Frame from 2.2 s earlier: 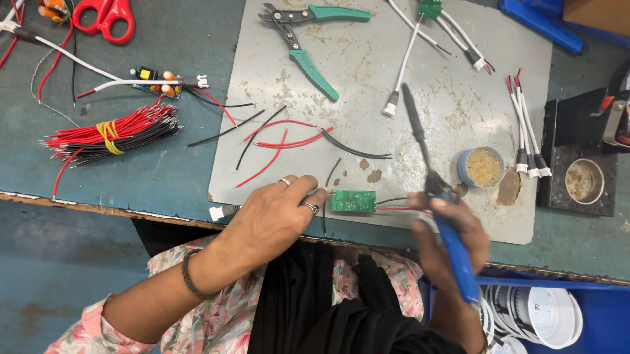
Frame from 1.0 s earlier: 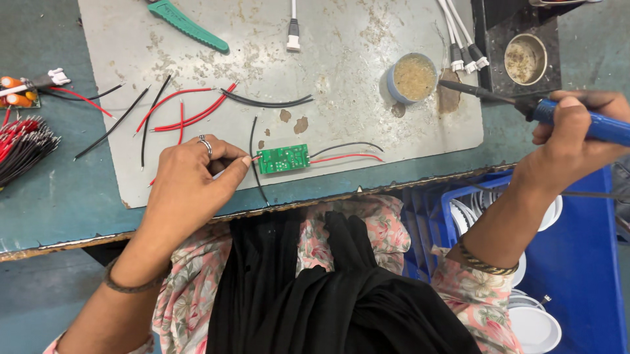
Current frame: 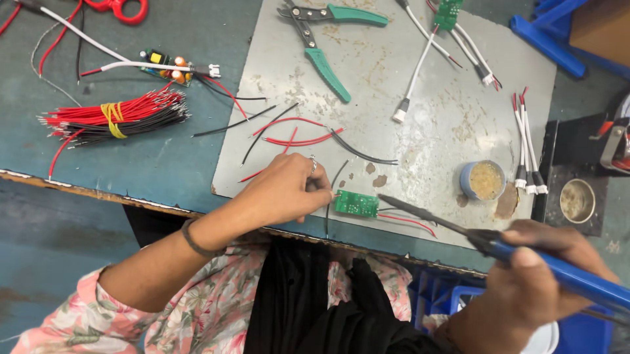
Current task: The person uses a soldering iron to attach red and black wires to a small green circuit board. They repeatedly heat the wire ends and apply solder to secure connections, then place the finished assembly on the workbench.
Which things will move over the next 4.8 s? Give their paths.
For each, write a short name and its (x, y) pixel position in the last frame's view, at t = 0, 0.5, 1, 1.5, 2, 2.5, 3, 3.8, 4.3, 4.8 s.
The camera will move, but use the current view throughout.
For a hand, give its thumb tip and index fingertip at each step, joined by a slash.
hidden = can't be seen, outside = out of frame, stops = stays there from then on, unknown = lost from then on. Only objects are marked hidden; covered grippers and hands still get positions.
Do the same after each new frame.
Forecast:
blue soldering iron: (494, 245) (448, 228) (388, 191) (372, 189) (371, 192) (433, 209) (382, 204) (380, 217) (376, 220) (374, 220)
green circuit board with red and black wires: (355, 205) (351, 208) (352, 206) (348, 212) (345, 214) (348, 212) (345, 214) (348, 217) (347, 223) (348, 223)
left hand: (328, 196)/(321, 200) (323, 195)/(318, 200) (326, 198)/(320, 201) (321, 211)/(317, 208) (322, 209)/(315, 213) (321, 210)/(311, 215) (323, 212)/(315, 216) (328, 203)/(320, 211) (325, 212)/(322, 212) (325, 216)/(316, 216)
right hand: (528, 252)/(542, 242) (464, 225)/(462, 215) (352, 224)/(375, 198) (351, 227)/(365, 204) (347, 228)/(360, 207) (433, 242)/(449, 211) (361, 228)/(373, 213) (361, 227)/(371, 225) stops

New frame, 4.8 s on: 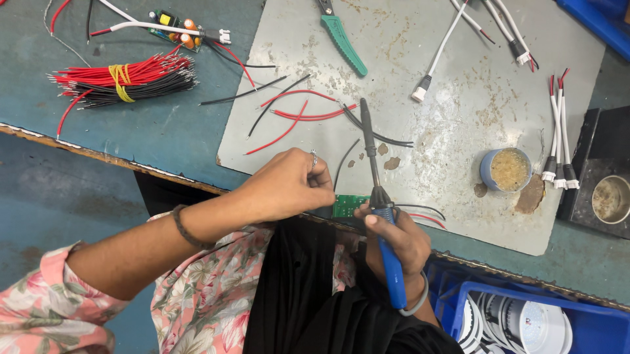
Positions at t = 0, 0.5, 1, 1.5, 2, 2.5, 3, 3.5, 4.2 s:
blue soldering iron: (381, 206) (385, 200) (432, 207) (465, 260) (430, 256) (425, 255) (458, 259) (462, 255) (412, 239)
green circuit board with red and black wires: (352, 206) (352, 204) (352, 206) (348, 207) (345, 206) (345, 206) (345, 205) (341, 195) (332, 199)
left hand: (328, 197)/(319, 196) (326, 202)/(318, 199) (326, 202)/(317, 201) (324, 202)/(316, 203) (322, 201)/(311, 203) (322, 202)/(310, 202) (316, 193)/(310, 185) (311, 185)/(308, 182) (302, 188)/(298, 185)
right hand: (366, 213)/(372, 214) (368, 212)/(376, 208) (421, 234)/(440, 212) (496, 272)/(516, 254) (430, 256)/(429, 240) (425, 256)/(426, 239) (468, 260)/(465, 245) (478, 256)/(482, 242) (403, 239)/(404, 220)

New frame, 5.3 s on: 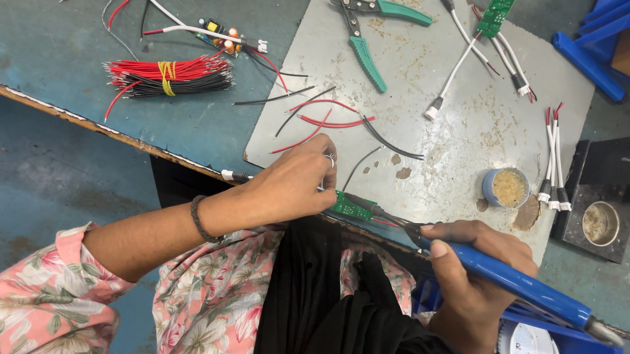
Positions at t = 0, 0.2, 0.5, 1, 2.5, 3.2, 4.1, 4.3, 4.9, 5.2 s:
blue soldering iron: (438, 245) (462, 244) (439, 249) (429, 248) (463, 248) (397, 192) (408, 179) (412, 181) stops
green circuit board with red and black wires: (353, 206) (354, 206) (356, 201) (355, 203) (354, 204) (354, 202) (367, 190) (370, 194) (377, 204) (379, 206)
white connector cable: (250, 178) (250, 180) (244, 188) (246, 186) (246, 187) (242, 188) (252, 207) (249, 207) (291, 221) (311, 228)
left hand: (328, 194)/(322, 191) (327, 193)/(323, 190) (329, 188)/(326, 185) (326, 191)/(325, 191) (326, 192)/(323, 192) (326, 192)/(324, 191) (339, 178)/(336, 177) (345, 184)/(341, 181) (346, 201)/(334, 198) (344, 199)/(334, 199)
right hand: (437, 245)/(435, 228) (470, 244)/(461, 231) (443, 249)/(439, 237) (430, 247)/(430, 235) (480, 251)/(482, 239) (362, 225)/(385, 199) (367, 203)/(397, 176) (371, 208)/(402, 182) (382, 216)/(409, 189) (385, 218)/(409, 191)

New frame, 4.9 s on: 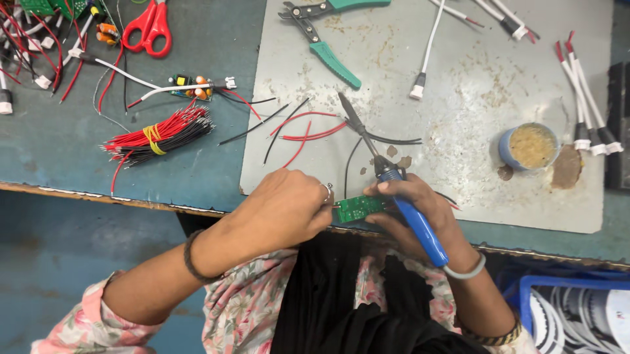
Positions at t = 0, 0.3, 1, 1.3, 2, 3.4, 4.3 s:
blue soldering iron: (390, 178) (390, 180) (394, 184) (391, 184) (385, 182) (421, 230) (414, 227)
green circuit board with red and black wires: (359, 207) (362, 209) (365, 211) (361, 212) (351, 208) (340, 216) (339, 216)
white connector cable: (279, 243) (299, 245) (325, 209) (324, 212) (320, 213) hidden hidden
left hand: (327, 211)/(317, 210) (326, 210)/(319, 211) (322, 212)/(326, 205) (322, 213)/(320, 211) (320, 214)/(321, 213) (310, 218)/(312, 226) (309, 218)/(313, 223)
right hand: (370, 218)/(383, 186) (371, 220)/(382, 189) (372, 223)/(384, 190) (370, 224)/(383, 191) (362, 222)/(373, 192) (419, 220)/(427, 211) (412, 220)/(419, 210)

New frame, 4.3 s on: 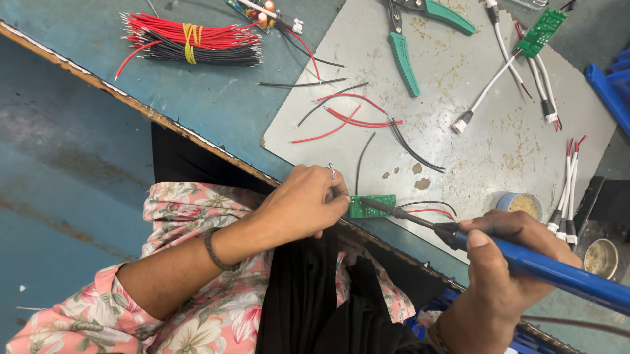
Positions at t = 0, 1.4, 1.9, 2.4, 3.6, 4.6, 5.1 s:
blue soldering iron: (469, 242) (542, 233) (519, 217) (520, 209) (503, 223) hidden hidden
green circuit board with red and black wires: (372, 206) (403, 196) (314, 108) hidden hidden hidden hidden
left hand: (342, 199)/(339, 205) (364, 192)/(365, 187) (236, 118)/(246, 112) unknown
right hand: (475, 234)/(474, 228) (517, 241)/(544, 229) (501, 232)/(515, 224) (502, 229)/(514, 217) (486, 252)/(470, 241) (475, 235)/(470, 224) unknown

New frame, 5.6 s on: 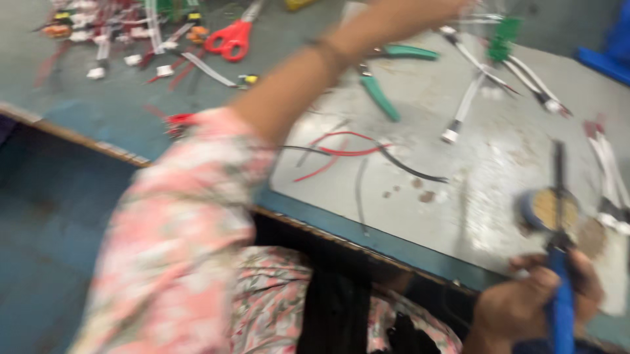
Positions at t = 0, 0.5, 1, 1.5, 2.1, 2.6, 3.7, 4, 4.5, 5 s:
blue soldering iron: (559, 252) (561, 272) (540, 249) (555, 258) (574, 270) (596, 278) (606, 287) (605, 287) (620, 280) (444, 257)
green circuit board with white cable: (503, 39) (503, 39) (503, 39) (511, 46) (518, 53) hidden (435, 232) (431, 232) (391, 226) (375, 229)
right hand: (550, 275)/(571, 262) (560, 285)/(566, 267) (532, 264)/(553, 255) (492, 245)/(516, 233) (565, 292)/(589, 275) (584, 305)/(610, 288) (609, 323)/(623, 303) (611, 324)/(623, 302) (621, 314)/outside (395, 280)/(436, 265)

